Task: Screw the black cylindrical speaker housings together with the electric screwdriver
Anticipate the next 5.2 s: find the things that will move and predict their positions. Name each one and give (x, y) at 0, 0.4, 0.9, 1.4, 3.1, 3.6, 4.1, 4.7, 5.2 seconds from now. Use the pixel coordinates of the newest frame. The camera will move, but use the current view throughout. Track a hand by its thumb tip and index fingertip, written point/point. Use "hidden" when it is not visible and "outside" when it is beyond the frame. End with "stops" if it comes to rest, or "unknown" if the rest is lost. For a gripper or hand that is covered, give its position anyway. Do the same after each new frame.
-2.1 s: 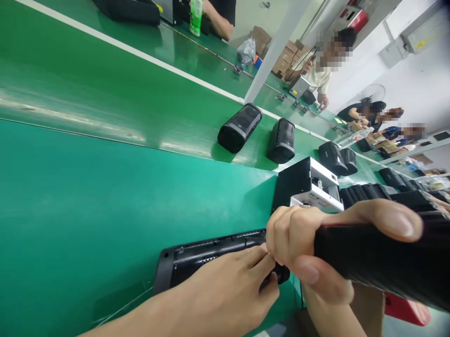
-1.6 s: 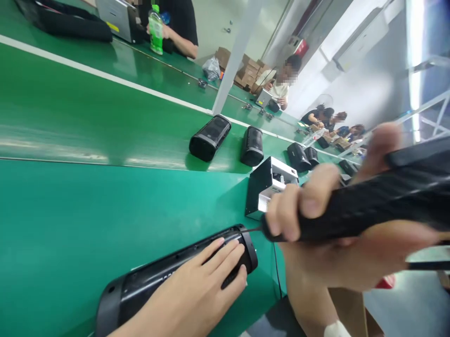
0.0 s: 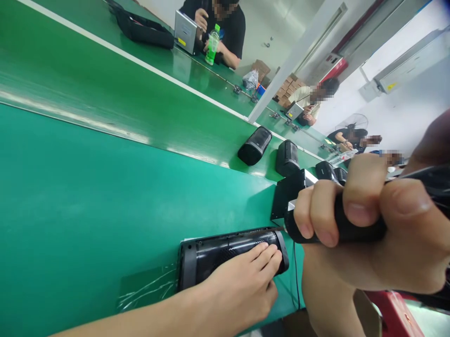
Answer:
black electric screwdriver: hidden (356, 232) outside outside hidden hidden hidden outside outside
black cylindrical speaker housing: (231, 257) (227, 257) (223, 256) (218, 254) hidden hidden (232, 249) (221, 240) (216, 238)

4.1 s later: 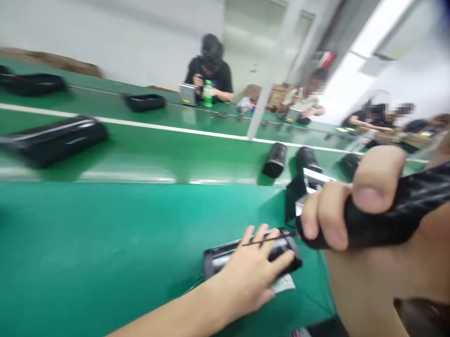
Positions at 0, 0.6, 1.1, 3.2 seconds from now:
black electric screwdriver: (383, 213) (443, 169) outside (378, 246)
black cylindrical speaker housing: (252, 257) (237, 248) (233, 247) (236, 243)
left hand: (276, 298)/(293, 254) (251, 254)/(282, 236) (259, 259)/(282, 238) (261, 247)/(281, 242)

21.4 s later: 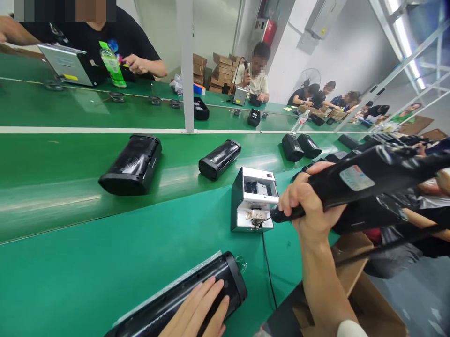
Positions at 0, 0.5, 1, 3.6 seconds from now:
black electric screwdriver: (345, 183) (318, 248) hidden hidden
black cylindrical speaker housing: hidden (179, 320) (180, 328) (183, 328)
right hand: (298, 177)/(311, 173) (358, 253)/(361, 212) unknown

